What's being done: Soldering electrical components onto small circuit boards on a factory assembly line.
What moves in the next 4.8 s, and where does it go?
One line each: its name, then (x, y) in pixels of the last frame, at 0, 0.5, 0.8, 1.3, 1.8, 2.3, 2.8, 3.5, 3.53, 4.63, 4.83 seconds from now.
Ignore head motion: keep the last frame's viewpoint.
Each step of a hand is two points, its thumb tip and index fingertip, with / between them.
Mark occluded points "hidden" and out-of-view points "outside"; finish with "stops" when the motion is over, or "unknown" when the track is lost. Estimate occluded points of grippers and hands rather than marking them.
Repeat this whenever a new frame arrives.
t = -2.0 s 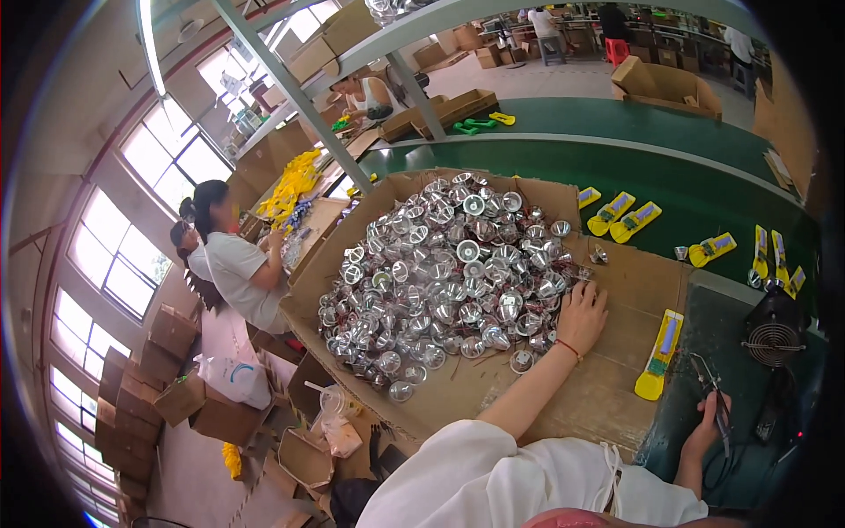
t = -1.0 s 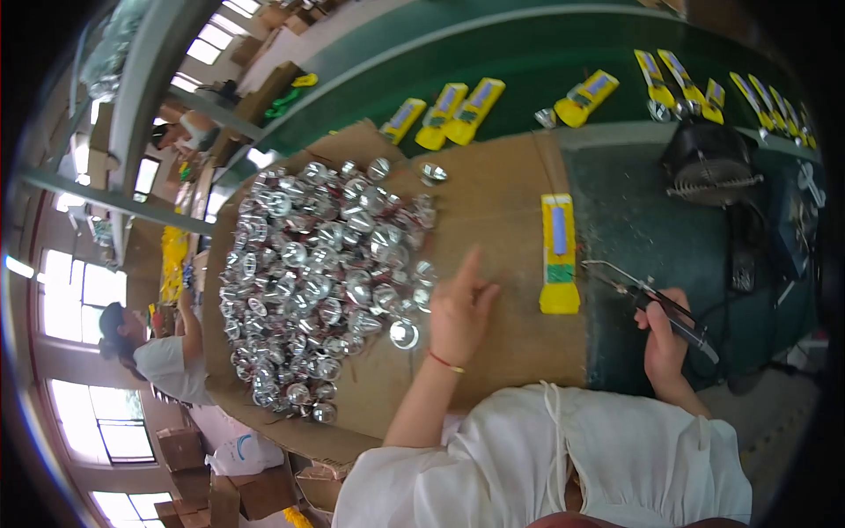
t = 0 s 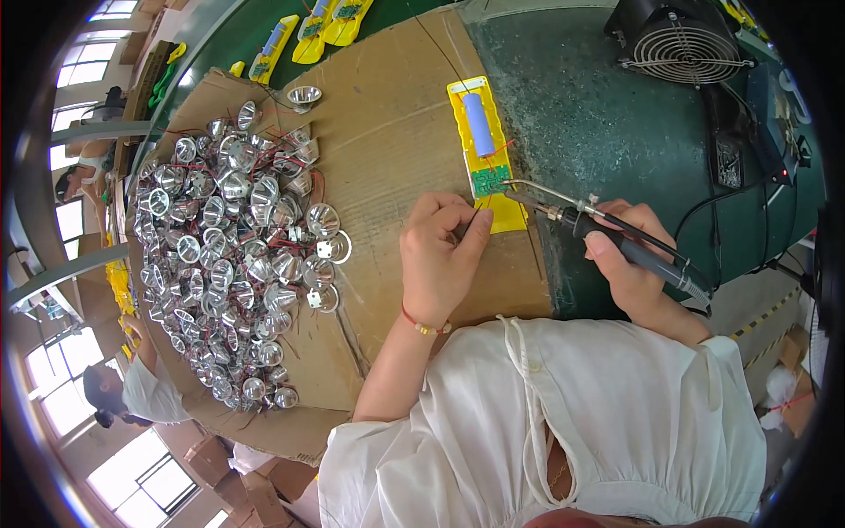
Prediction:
soldering iron: (621, 243) (627, 241) (629, 241) (610, 238) (627, 237) (614, 236) (635, 223) (628, 192) (626, 189) (640, 198) (629, 210)
yellow flashlight housing with circuit board: (485, 154) (485, 154) (485, 154) (485, 154) (485, 154) (485, 154) (486, 147) outside stops
yellow flashlight housing with circuit board: (347, 18) (347, 18) (347, 18) (347, 18) (347, 18) (347, 18) (347, 18) outside outside (440, 151) (440, 151)
silver reflector cup with wires: (461, 238) (460, 237) (467, 251) hidden hidden hidden (502, 257) outside stops
silver reflector cup with wires: (304, 98) (304, 98) (304, 98) (304, 98) (304, 98) (304, 98) (304, 98) (304, 98) (304, 98) (339, 86) (410, 254)
left hand: (485, 214)/(478, 216) (485, 214)/(478, 216) (474, 216)/(469, 217) (479, 200)/(473, 209) (478, 199)/(472, 211) (476, 198)/(470, 212) (478, 203)/(473, 213) (414, 17)/(398, 27) (412, 16)/(398, 26) (299, 93)/(313, 92) (406, 197)/(407, 199)
right hand: (590, 238)/(603, 222) (601, 229)/(611, 218) (600, 234)/(610, 220) (579, 226)/(589, 218) (601, 223)/(610, 213) (587, 230)/(596, 215) (607, 210)/(614, 199) (615, 185)/(616, 185) (613, 181)/(614, 182) (608, 179)/(611, 179) (593, 196)/(601, 189)

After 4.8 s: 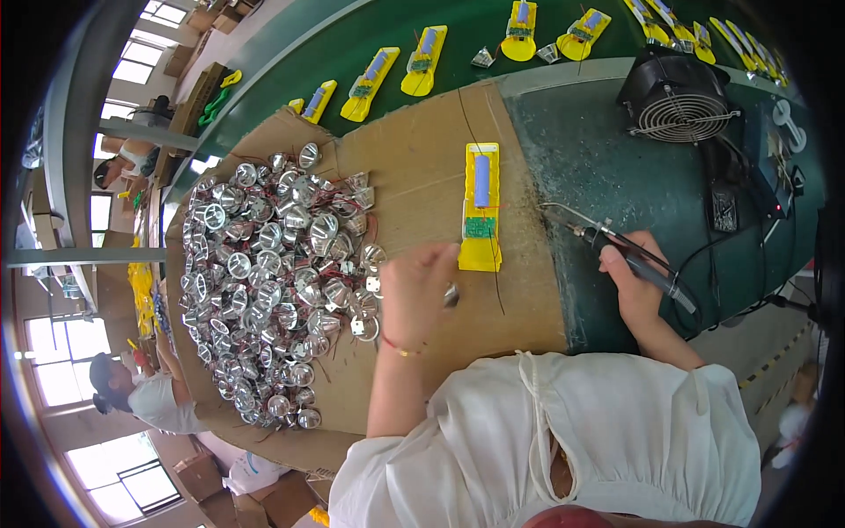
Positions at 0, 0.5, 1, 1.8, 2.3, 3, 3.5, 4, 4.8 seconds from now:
soldering iron: (634, 260) (581, 268) (593, 266) (642, 218) (643, 215) (646, 206) (642, 204) (644, 205) (648, 233)
yellow flashlight housing with circuit board: (481, 207) (481, 207) (481, 207) (490, 213) (498, 211) stops
silver reflector cup with wires: (449, 294) (469, 292) (464, 292) (490, 271) (499, 264) (507, 262) hidden hidden (487, 272)
left hand: (452, 245)/(452, 247) (470, 241)/(465, 247) (472, 241)/(467, 248) (502, 262)/(494, 248) (506, 258)/(501, 249) (513, 260)/(502, 250) (514, 259)/(503, 250) (513, 258)/(503, 249) (501, 258)/(478, 240)
right hand: (604, 249)/(611, 244) (547, 262)/(556, 251) (561, 257)/(570, 250) (634, 211)/(629, 216) (634, 210)/(630, 214) (633, 202)/(629, 202) (633, 200)/(628, 201) (632, 201)/(627, 201) (629, 221)/(624, 218)

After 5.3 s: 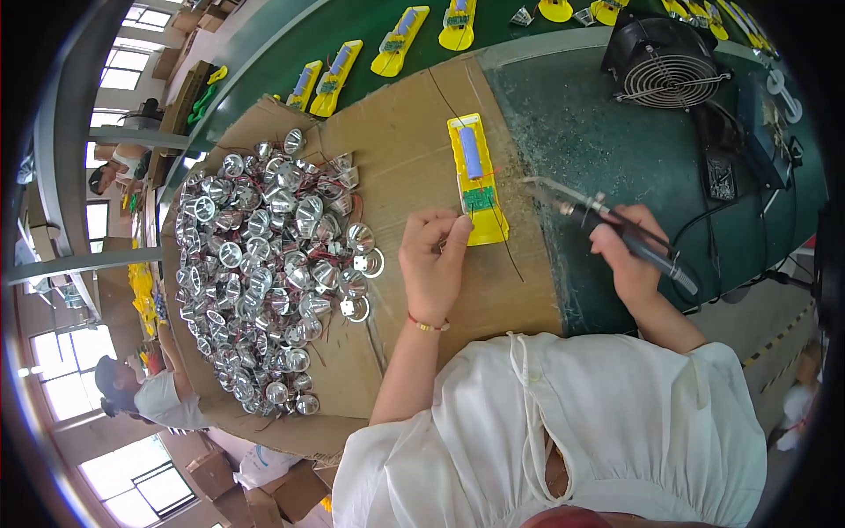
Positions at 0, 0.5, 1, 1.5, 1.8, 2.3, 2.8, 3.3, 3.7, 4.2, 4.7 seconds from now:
soldering iron: (631, 243) (595, 245) (620, 247) (646, 247) (642, 250) (649, 254) (647, 236) (644, 229) (648, 214) (649, 209) (651, 205)
yellow flashlight housing with circuit board: (477, 180) (477, 180) (477, 180) (476, 176) (512, 83) outside stops
yellow flashlight housing with circuit board: (458, 22) (458, 22) (458, 22) (458, 22) (458, 22) (458, 22) (458, 22) (458, 22) (458, 22) (523, 164) (495, 173)
silver reflector cup with wires: (440, 244) (448, 248) (456, 252) (464, 256) (522, 162) (533, 28) stops
left hand: (461, 219)/(458, 220) (479, 222)/(474, 227) (478, 220)/(472, 224) (456, 219)/(455, 226) (491, 118)/(482, 124) (465, 19)/(452, 26) (444, 198)/(433, 202) (372, 161)/(375, 163) (496, 222)/(491, 220) (480, 214)/(475, 216) (472, 227)/(468, 230)
right hand: (598, 228)/(603, 218) (559, 236)/(569, 231) (588, 232)/(596, 223) (619, 234)/(625, 225) (611, 233)/(616, 226) (607, 238)/(617, 226) (619, 223)/(623, 217) (623, 212)/(623, 209) (634, 204)/(631, 204) unknown

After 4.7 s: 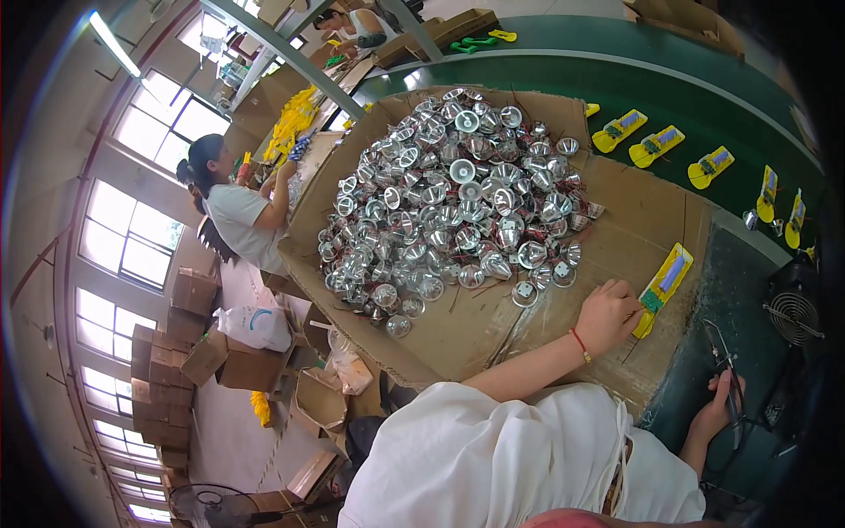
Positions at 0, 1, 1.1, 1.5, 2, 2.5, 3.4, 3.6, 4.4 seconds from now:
soldering iron: (730, 387) (728, 388) (729, 389) (713, 402) (688, 386) (694, 388) (693, 376) stops
left hand: (637, 310)/(632, 309) (639, 315)/(635, 312) (637, 315)/(634, 312) (626, 304)/(624, 304) (628, 312)/(625, 311) (630, 311)/(626, 310) (632, 300)/(630, 291) (635, 309)/(634, 284) (637, 311)/(640, 280)
right hand: (728, 371)/(724, 370) (724, 371)/(723, 368) (724, 372)/(723, 370) (704, 378)/(713, 374) (675, 365)/(682, 367) (680, 364)/(686, 366) (681, 355)/(687, 355) (680, 353)/(684, 354) (685, 357)/(690, 357)

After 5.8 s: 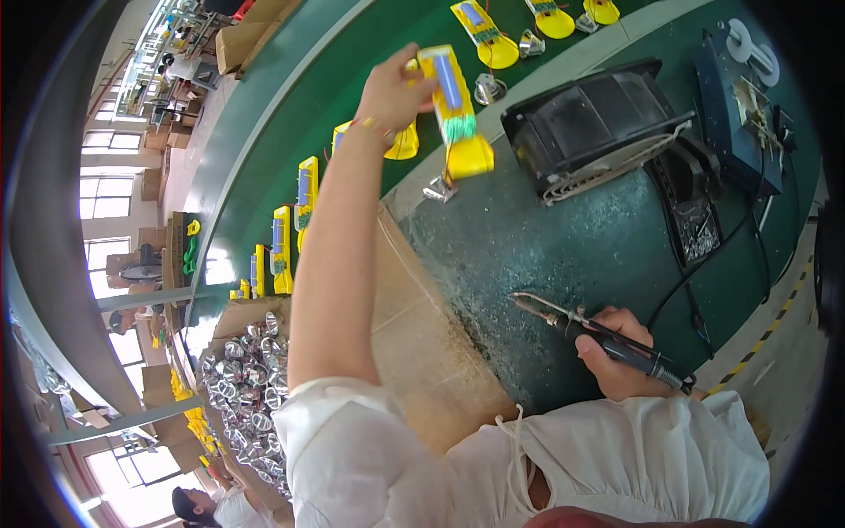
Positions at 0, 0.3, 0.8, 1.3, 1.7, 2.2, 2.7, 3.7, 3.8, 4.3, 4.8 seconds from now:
soldering iron: (618, 346) (616, 348) (627, 331) (626, 292) (627, 282) (613, 273) (608, 265) (582, 377) (567, 393) (542, 399) (553, 400)
yellow flashlight housing with circuit board: (454, 111) (448, 79) stops
yellow flashlight housing with circuit board: (400, 139) (400, 139) (402, 147) (411, 306) (423, 359) stops
yellow flashlight housing with circuit board: (341, 137) (341, 137) (376, 158) (371, 305) (349, 344) stops
silver reflector cup with wires: (440, 189) (427, 142) stops
silver reflector cup with wires: hidden hidden hidden hidden hidden hidden (293, 361) (455, 392) (458, 405) (468, 408) (470, 407)
left hand: (430, 85)/(407, 50) (400, 112)/(376, 109) (376, 183)/(372, 182) (411, 349)/(399, 346) (286, 364)/(262, 373) (277, 344)/(274, 348) (279, 366)/(278, 365) (429, 379)/(430, 376) (436, 392)/(437, 393) (448, 389)/(450, 392) (448, 387)/(449, 392)
right hand: (577, 341)/(590, 327) (578, 344)/(594, 329) (592, 324)/(604, 315) (605, 284)/(605, 282) (605, 277)/(606, 281) (598, 269)/(598, 276) (588, 263)/(587, 259) (548, 370)/(555, 358) (535, 393)/(542, 378) (513, 396)/(523, 382) (521, 393)/(529, 377)

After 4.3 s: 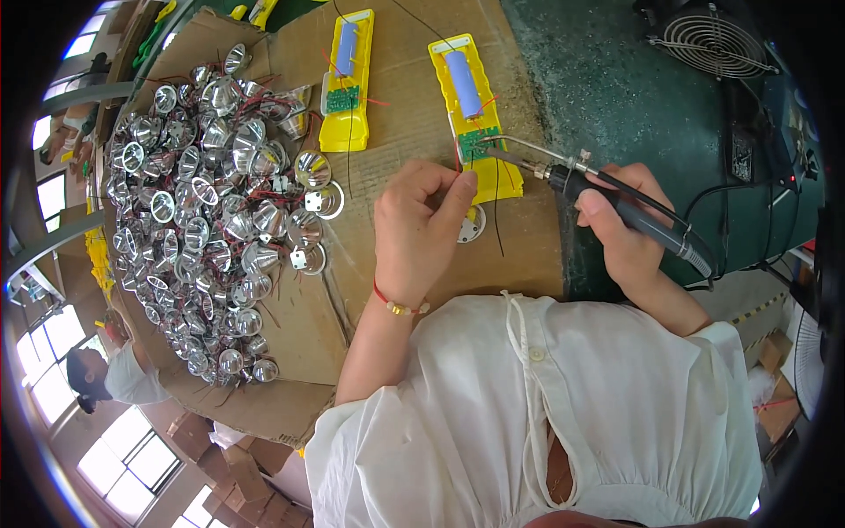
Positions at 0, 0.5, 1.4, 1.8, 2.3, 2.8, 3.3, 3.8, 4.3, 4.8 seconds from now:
soldering iron: (618, 209) (638, 209) (635, 224) (629, 217) (655, 210) (672, 217) (680, 200) (672, 218) (642, 231) (626, 227)
yellow flashlight housing with circuit board: (474, 119) (474, 119) (474, 119) (474, 119) (477, 109) outside outside outside hidden hidden
yellow flashlight housing with circuit board: outside outside outside outside outside outside (477, 21) (479, 121) stops
silver reflector cup with wires: (469, 223) (472, 223) (473, 230) (474, 234) (470, 229) (500, 40) outside outside hidden hidden
silver reflector cup with wires: hidden hidden hidden hidden hidden hidden hidden hidden (440, 237) (459, 233)
left hand: (466, 177)/(461, 186) (466, 174)/(460, 186) (484, 174)/(476, 185) (487, 173)/(478, 182) (483, 169)/(473, 176) outside (490, 69)/(464, 18) (234, 103)/(231, 97) (435, 180)/(431, 176) (465, 169)/(456, 176)
right hand: (582, 193)/(593, 182) (599, 190)/(606, 176) (599, 214)/(612, 196) (589, 205)/(601, 191) (629, 192)/(635, 182) (632, 187)/(643, 183) (646, 173)/(654, 168) (641, 187)/(643, 181) (603, 208)/(613, 195) (586, 208)/(597, 199)

